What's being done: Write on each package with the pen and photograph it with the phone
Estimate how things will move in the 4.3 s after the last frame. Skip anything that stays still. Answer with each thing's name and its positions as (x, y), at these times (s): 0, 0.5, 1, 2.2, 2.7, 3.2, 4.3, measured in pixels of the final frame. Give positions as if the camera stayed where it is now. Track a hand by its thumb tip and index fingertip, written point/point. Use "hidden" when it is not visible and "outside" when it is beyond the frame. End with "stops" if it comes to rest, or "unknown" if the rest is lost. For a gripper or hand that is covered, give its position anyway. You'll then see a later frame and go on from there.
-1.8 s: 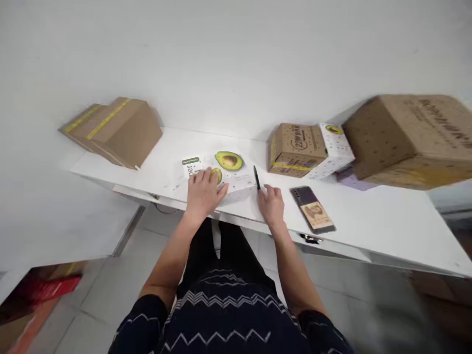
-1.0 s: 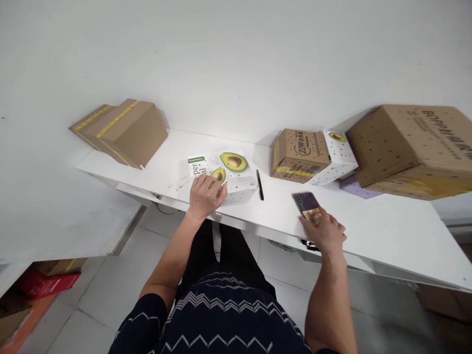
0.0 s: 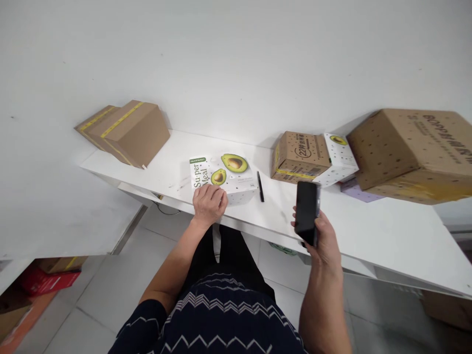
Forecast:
smartphone in clear case: (307, 212) (256, 216) (240, 212) (228, 211) (229, 210) (229, 209) (302, 218)
right hand: (313, 214)/(303, 203) (271, 210)/(244, 206) (252, 202)/(225, 200) (241, 199)/(214, 201) (242, 198)/(214, 200) (242, 198)/(214, 199) (297, 223)/(313, 214)

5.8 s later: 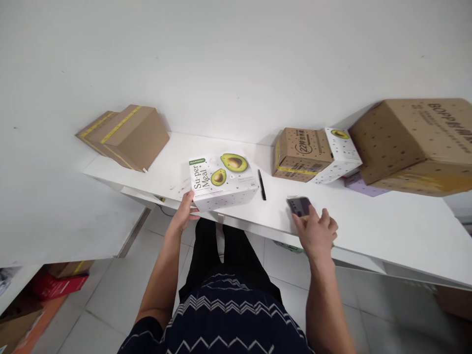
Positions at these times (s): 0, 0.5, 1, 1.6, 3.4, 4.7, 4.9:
smartphone in clear case: (304, 213) (307, 223) stops
white avocado Super Meal box: (223, 180) (217, 183) (176, 175) (156, 144) (159, 139) stops
small dotted brown box with yellow tape: (302, 154) (302, 154) (302, 154) (302, 154) (278, 146) (220, 182) (220, 182)
left hand: (191, 190)/(196, 192) (195, 198)/(191, 189) (190, 211)/(155, 189) (172, 173)/(141, 160) (206, 195)/(199, 185) (219, 204)/(224, 190) (219, 203)/(224, 190)
right hand: (296, 213)/(309, 206) (249, 188)/(247, 185) (230, 193)/(231, 184) (241, 204)/(237, 200) (296, 168)/(305, 159) (250, 194)/(240, 196) (254, 188)/(254, 186)

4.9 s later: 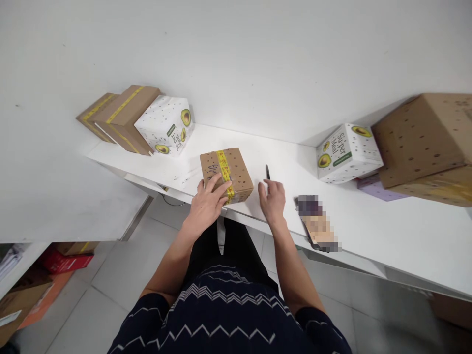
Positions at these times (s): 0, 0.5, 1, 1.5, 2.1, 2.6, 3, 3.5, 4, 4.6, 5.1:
black pen: (268, 177) (263, 179) (267, 178) (277, 186) (267, 189) (268, 182) (260, 183) (262, 185) (267, 184) (291, 180) (249, 167)
small dotted brown box with yellow tape: (226, 175) (222, 175) (219, 172) (232, 190) (237, 190) (231, 185) (232, 175) stops
left hand: (223, 197)/(230, 184) (212, 195)/(219, 181) (242, 191)/(226, 181) (202, 172)/(202, 180) (212, 217)/(208, 201) (210, 198)/(204, 182) (214, 195)/(211, 184) (214, 194)/(206, 180) (213, 192)/(205, 177) (228, 196)/(225, 182) (239, 195)/(232, 177)
right hand: (260, 184)/(261, 181) (268, 189)/(264, 180) (269, 190)/(269, 178) (271, 186)/(268, 182) (260, 193)/(258, 190) (261, 185)/(255, 193) (257, 188)/(256, 198) (260, 189)/(253, 192) (265, 189)/(255, 188) (300, 175)/(284, 163) (254, 148)/(241, 154)

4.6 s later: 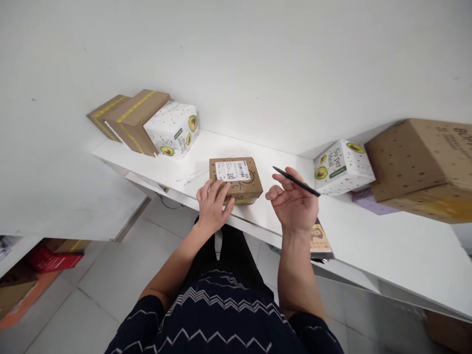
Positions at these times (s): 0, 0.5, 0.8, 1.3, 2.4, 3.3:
black pen: (296, 181) (261, 168) (260, 168) (260, 163) (259, 160) (277, 174)
left hand: (231, 199)/(229, 185) (241, 198)/(235, 181) stops
right hand: (300, 182)/(286, 170) (259, 155)/(246, 160) (244, 160)/(247, 162) (245, 160)/(243, 157) (244, 159)/(243, 164) (273, 166)/(271, 159)

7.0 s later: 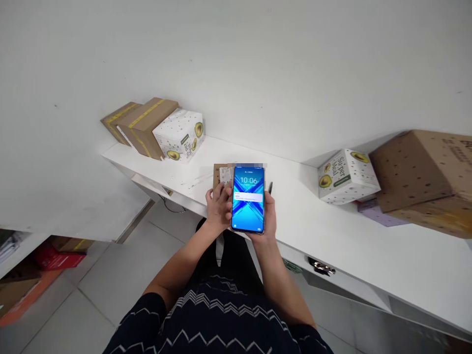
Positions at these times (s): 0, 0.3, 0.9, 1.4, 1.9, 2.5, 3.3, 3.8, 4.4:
smartphone in clear case: (248, 199) (310, 219) (316, 225) (319, 226) (321, 235) stops
small dotted brown box with yellow tape: (225, 177) (238, 185) (217, 154) (207, 140) stops
white avocado Super Meal box: (347, 177) (347, 177) (347, 177) (347, 177) (348, 173) (271, 163) (232, 191) (232, 187) (234, 200)
left hand: (230, 196)/(235, 186) (239, 203)/(238, 186) (221, 165)/(220, 152) (220, 141)/(215, 131) (218, 199)/(216, 192) (216, 199)/(215, 191) (212, 178)/(209, 173) (212, 186)/(205, 175) (211, 207)/(209, 204)
right hand: (263, 189)/(236, 186) (317, 214)/(309, 208) (305, 226)/(322, 222) (305, 226)/(322, 224) (331, 184)/(379, 182) (277, 183)/(301, 166) (245, 203)/(255, 184) (254, 194)/(256, 182) (250, 213)/(254, 206)

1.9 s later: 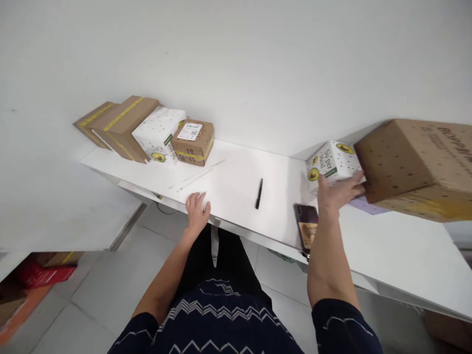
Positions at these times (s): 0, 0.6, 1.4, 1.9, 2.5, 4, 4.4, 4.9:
white avocado Super Meal box: (333, 167) (256, 163) (219, 194) (218, 190) (221, 204) (227, 195) stops
left hand: (208, 202)/(206, 194) (205, 202)/(204, 193) (198, 181)/(195, 175) (198, 189)/(192, 178) (199, 211)/(198, 208) (215, 204)/(199, 183) (214, 203)/(210, 188) (214, 205)/(211, 190)
right hand: (318, 178)/(363, 173) (265, 182)/(287, 163) (233, 205)/(243, 184) (242, 196)/(244, 182) (240, 215)/(244, 207) (234, 206)/(248, 192) (234, 208)/(247, 192) (259, 199)/(253, 189)

